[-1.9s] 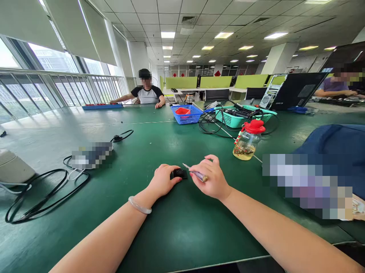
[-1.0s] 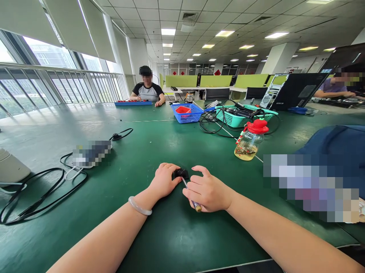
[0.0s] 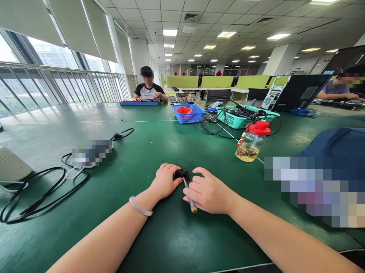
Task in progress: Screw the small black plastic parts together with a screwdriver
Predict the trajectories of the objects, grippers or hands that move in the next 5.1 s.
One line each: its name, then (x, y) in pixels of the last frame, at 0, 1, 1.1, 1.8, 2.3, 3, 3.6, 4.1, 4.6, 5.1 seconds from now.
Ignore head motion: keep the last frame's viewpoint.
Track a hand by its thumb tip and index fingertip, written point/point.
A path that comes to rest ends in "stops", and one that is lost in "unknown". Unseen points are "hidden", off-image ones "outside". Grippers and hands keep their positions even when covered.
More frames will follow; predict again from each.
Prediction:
small screwdriver: (190, 196) (197, 193) (196, 195) (202, 169) (206, 172) (201, 169) (205, 169) (206, 160) (204, 165) (209, 161)
black plastic housing: (181, 175) (180, 174) (181, 174) (181, 175) (181, 174) (181, 175) (182, 170) (182, 174) (175, 173) (179, 183)
small black insert with metal contacts: hidden hidden hidden (191, 164) (191, 164) (191, 164) (191, 164) (191, 164) (185, 173) hidden
left hand: (180, 178)/(181, 172) (181, 178)/(181, 171) (182, 178)/(181, 171) (181, 180)/(181, 171) (182, 180)/(182, 172) (182, 180)/(183, 170) (180, 173)/(184, 163) (175, 174)/(176, 168) (182, 177)/(180, 168) (187, 189)/(183, 183)
right hand: (186, 195)/(190, 195) (194, 193)/(194, 194) (193, 195)/(193, 196) (199, 169)/(197, 173) (201, 171)/(201, 177) (198, 167)/(198, 173) (202, 167)/(200, 171) (205, 159)/(203, 161) (202, 162)/(202, 166) (209, 156)/(209, 161)

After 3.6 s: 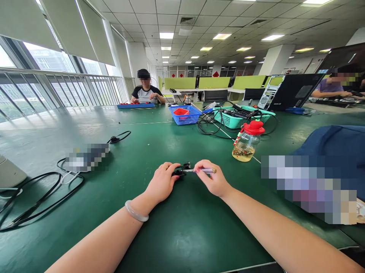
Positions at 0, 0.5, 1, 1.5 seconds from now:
small screwdriver: (200, 171) (202, 161) (200, 167) (205, 162)
black plastic housing: (179, 171) (178, 176) (172, 175) (175, 185)
small black insert with metal contacts: (187, 165) (187, 165) (181, 174) hidden
left hand: (176, 175)/(180, 165) (171, 176)/(172, 169) (178, 178)/(177, 170) (183, 191)/(179, 185)
right hand: (198, 168)/(196, 172) (201, 160)/(199, 162) (198, 163)/(198, 167) (205, 157)/(205, 162)

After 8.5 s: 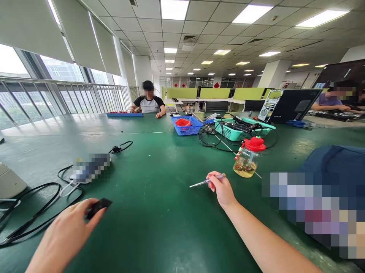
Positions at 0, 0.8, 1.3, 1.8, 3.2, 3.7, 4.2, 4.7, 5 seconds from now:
small screwdriver: (208, 180) (201, 198) (196, 204) (192, 208) (190, 210) (195, 186) (197, 188) (198, 199) (194, 204)
small black insert with metal contacts: hidden hidden hidden hidden hidden (177, 176) (173, 170) stops
right hand: (207, 174)/(208, 179) (199, 196)/(195, 200) (195, 204)/(189, 204) (191, 210)/(185, 211) (187, 211)/(184, 210) (194, 188)/(190, 187) (193, 186)/(193, 191) (193, 197)/(192, 202) (190, 203)/(188, 205)

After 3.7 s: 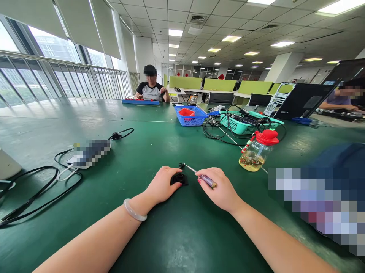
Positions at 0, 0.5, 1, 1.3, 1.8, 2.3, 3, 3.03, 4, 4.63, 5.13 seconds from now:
small screwdriver: (202, 177) (204, 179) (206, 189) (201, 195) (202, 185) (199, 173) (190, 168) (190, 168) (198, 174) (200, 174) (200, 176)
black plastic housing: (179, 179) (179, 180) (180, 180) (181, 181) (180, 177) (181, 179) (170, 171) (171, 171) (173, 175) (170, 180) (77, 201)
small black insert with metal contacts: (182, 165) (177, 159) (177, 159) (177, 159) (177, 159) (177, 159) (176, 160) (176, 160) (177, 172) (171, 179) hidden
left hand: (180, 183)/(183, 172) (180, 186)/(183, 175) (183, 187)/(183, 174) (184, 189)/(184, 175) (182, 180)/(184, 171) (175, 175)/(176, 173) (170, 175)/(171, 166) (171, 174)/(171, 166) (177, 177)/(176, 170) (175, 183)/(173, 179) (82, 198)/(79, 191)
right hand: (201, 179)/(197, 177) (200, 176)/(199, 181) (200, 188)/(199, 193) (197, 194)/(195, 195) (199, 184)/(197, 187) (199, 176)/(195, 170) (194, 174)/(188, 167) (194, 175)/(188, 167) (211, 168)/(201, 172) stops

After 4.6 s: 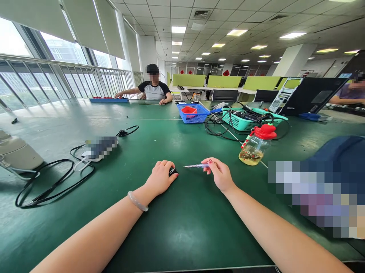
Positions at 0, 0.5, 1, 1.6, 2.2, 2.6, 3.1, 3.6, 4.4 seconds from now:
black plastic housing: (172, 171) (91, 186) (83, 190) (77, 192) (82, 190) (83, 186) (85, 187) (85, 185) (82, 187)
left hand: (177, 174)/(175, 170) (95, 184)/(93, 179) (79, 183)/(85, 178) (80, 204)/(92, 186) (79, 191)/(81, 178) (86, 185)/(85, 176) (87, 188)/(87, 179) (89, 187)/(87, 179) (88, 183)/(85, 178)

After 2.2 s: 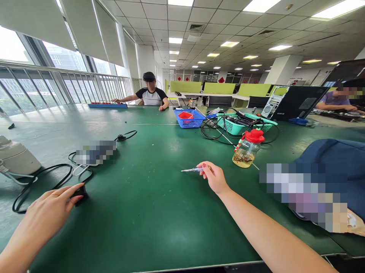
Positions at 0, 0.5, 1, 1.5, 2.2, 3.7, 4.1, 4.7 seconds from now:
left hand: (77, 195)/(79, 183) (84, 189)/(83, 180) (85, 193)/(85, 184) (87, 191)/(86, 183) (87, 187)/(83, 183) unknown

